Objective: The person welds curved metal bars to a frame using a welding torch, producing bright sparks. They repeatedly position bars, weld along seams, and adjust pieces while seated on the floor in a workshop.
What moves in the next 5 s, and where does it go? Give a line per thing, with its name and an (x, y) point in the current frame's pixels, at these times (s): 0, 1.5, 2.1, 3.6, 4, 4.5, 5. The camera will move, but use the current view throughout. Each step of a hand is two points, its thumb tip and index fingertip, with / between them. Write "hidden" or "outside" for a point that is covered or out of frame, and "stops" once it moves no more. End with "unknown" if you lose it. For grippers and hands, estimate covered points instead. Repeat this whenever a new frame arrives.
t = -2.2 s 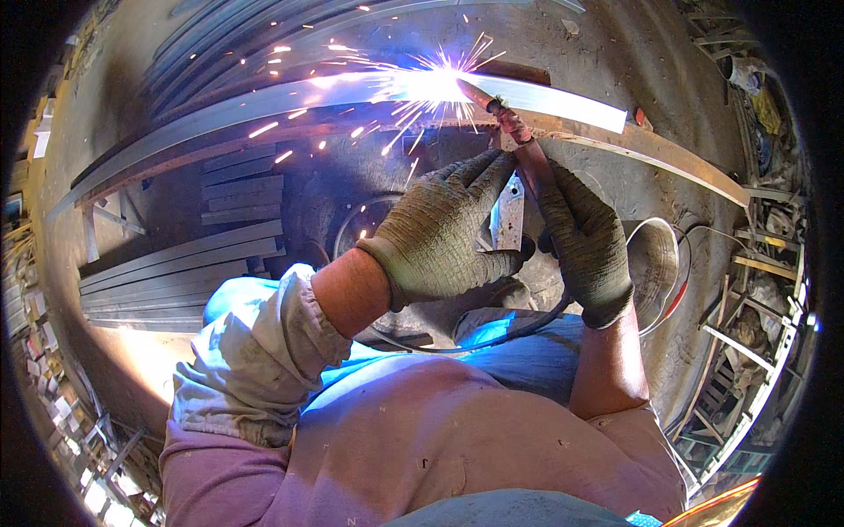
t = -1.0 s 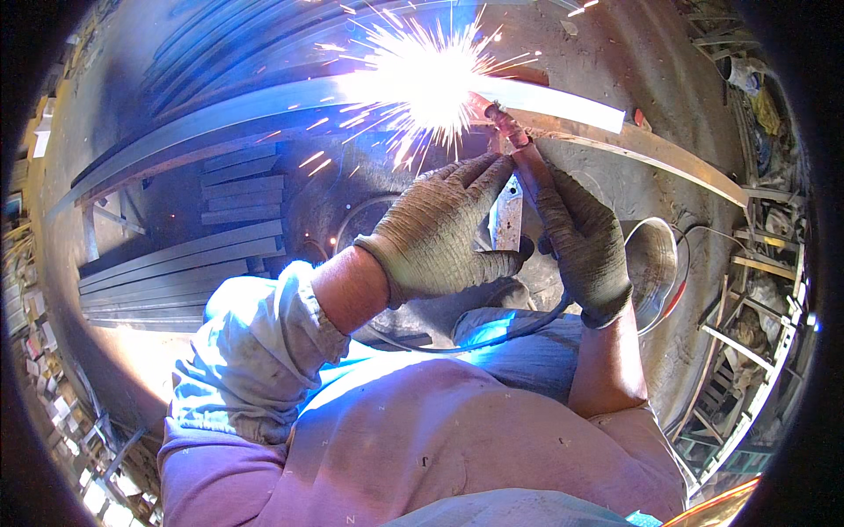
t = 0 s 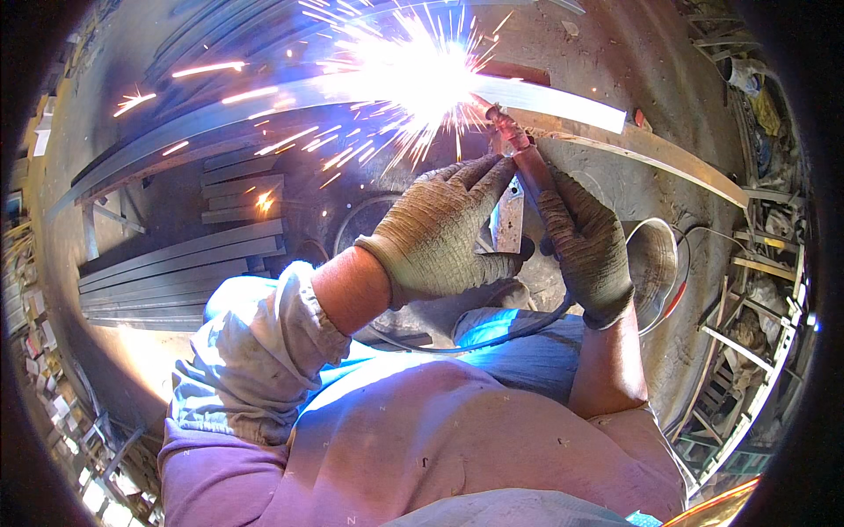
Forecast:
red-handled welding torch: (524, 150) (523, 153) (523, 156) (522, 158) (523, 158) (580, 132) (572, 135)
left hand: (514, 264)/(502, 159) (513, 266)/(503, 164) (509, 267)/(510, 162) (506, 270)/(504, 168) (506, 267)/(505, 166) (341, 114)/(330, 59) (309, 120)/(297, 85)
right hand: (537, 191)/(525, 160) (538, 192)/(526, 167) (540, 192)/(525, 172) (539, 199)/(531, 172) (541, 197)/(529, 172) (595, 178)/(576, 163) (585, 180)/(570, 159)

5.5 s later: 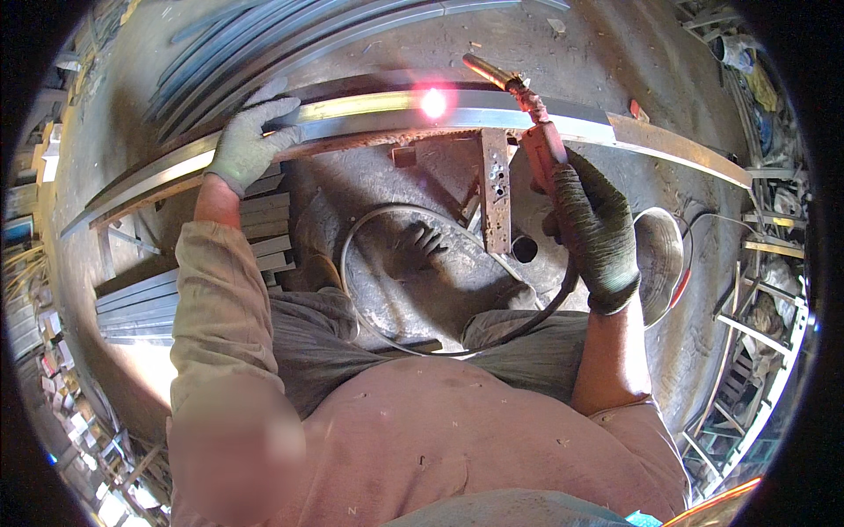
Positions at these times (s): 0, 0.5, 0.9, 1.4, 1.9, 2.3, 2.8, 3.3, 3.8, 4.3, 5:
red-handled welding torch: (543, 126) (545, 136) (518, 147) (517, 150) (512, 149) (513, 150) stops
left hand: (296, 131)/(294, 101) (308, 130)/(296, 89) (447, 229)/(437, 132) (509, 249)/(499, 149) (504, 250)/(494, 151) (503, 252)/(492, 149) (502, 250)/(486, 150) (502, 248)/(493, 147) (504, 256)/(489, 156) stops
right hand: (557, 170)/(549, 154) (557, 178)/(545, 163) (555, 181)/(528, 164) (531, 191)/(524, 174) (527, 182)/(520, 174) (530, 196)/(523, 175) (528, 193)/(519, 176) (525, 188)/(517, 174) stops

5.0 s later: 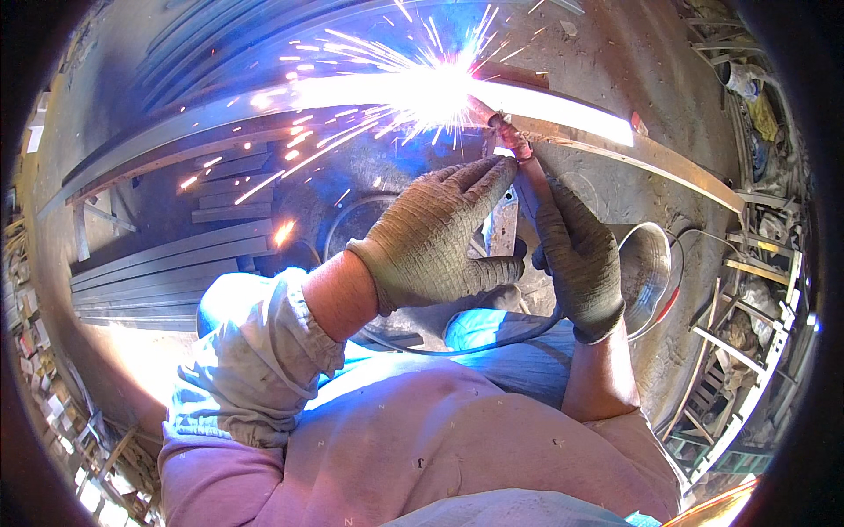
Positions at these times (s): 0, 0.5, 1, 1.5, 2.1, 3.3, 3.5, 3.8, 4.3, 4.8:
red-handled welding torch: (527, 162) (526, 164) (524, 165) (525, 165) (524, 169) (523, 171) (523, 171) (524, 172) (546, 168) (573, 144)
left hand: (514, 271)/(507, 160) (512, 272)/(502, 161) (508, 273)/(502, 171) (511, 277)/(501, 166) (507, 277)/(504, 165) (507, 274)/(508, 170) (507, 274)/(506, 170) (508, 274)/(511, 168) (510, 268)/(520, 166) (307, 109)/(310, 64)
right hand: (538, 202)/(529, 177) (539, 205)/(530, 183) (540, 205)/(531, 188) (538, 210)/(532, 188) (538, 210)/(530, 187) (540, 208)/(531, 189) (539, 209)/(532, 192) (541, 209)/(531, 189) (565, 204)/(530, 201) (582, 184)/(555, 171)

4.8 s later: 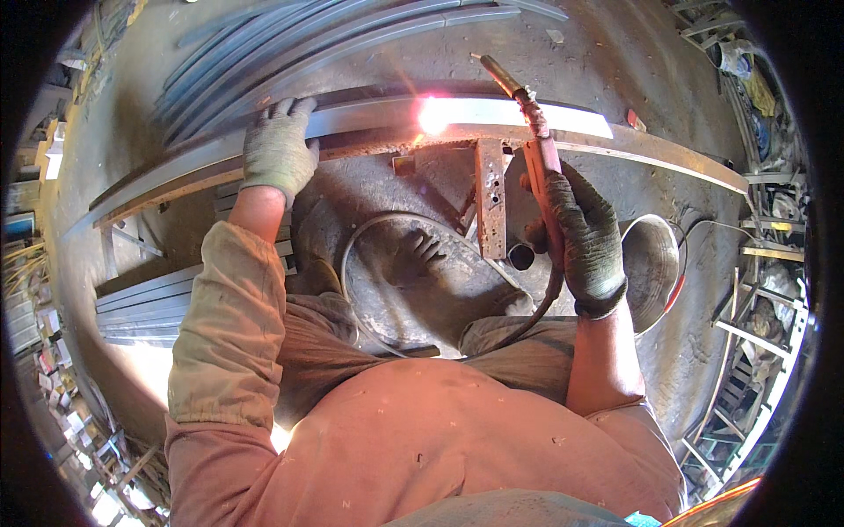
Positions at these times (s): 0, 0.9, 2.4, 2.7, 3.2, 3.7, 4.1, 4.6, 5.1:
red-handled welding torch: (543, 142) (540, 143) (505, 158) (506, 157) (554, 147) (608, 236) (555, 257) (533, 245) (531, 249)
left hand: (314, 138)/(312, 98) (312, 142)/(313, 113) (476, 247)/(494, 180) (476, 249)/(495, 178) (448, 333)/(472, 302) (446, 369)/(473, 323) (368, 262)/(362, 190) (297, 239)/(286, 174) (293, 223)/(279, 158)
right hand: (553, 177)/(533, 170) (551, 180)/(534, 169) (517, 187)/(504, 193) (518, 185)/(506, 189) (562, 177)/(550, 178) (607, 241)/(603, 260) (543, 242)/(549, 253) (522, 239)/(526, 247) (519, 246)/(534, 253)

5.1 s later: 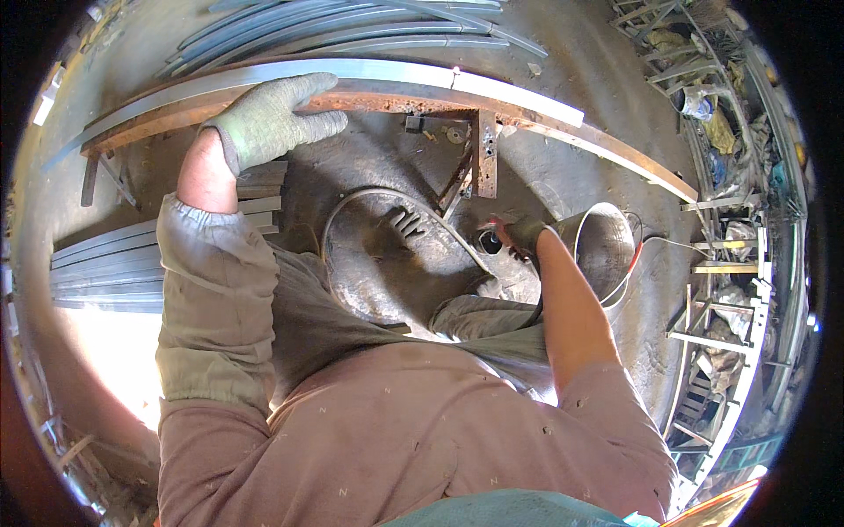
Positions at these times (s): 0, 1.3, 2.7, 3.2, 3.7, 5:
red-handled welding torch: (502, 233) (432, 150) stops
curved galvanized metal bar: (353, 67) (354, 70) (359, 65) (344, 70) (402, 62) outside
left hand: (334, 124)/(331, 80) (260, 116)/(261, 99) (245, 39)/(254, 42) (218, 38)/(257, 25) (218, 33)/(262, 27) (342, 249)/(336, 226)
right hand: (491, 231)/(504, 239) (564, 108)/(570, 110) (694, 220)/(695, 205) (709, 270)/(708, 248) (730, 263)/(716, 244) (565, 30)/(536, 15)

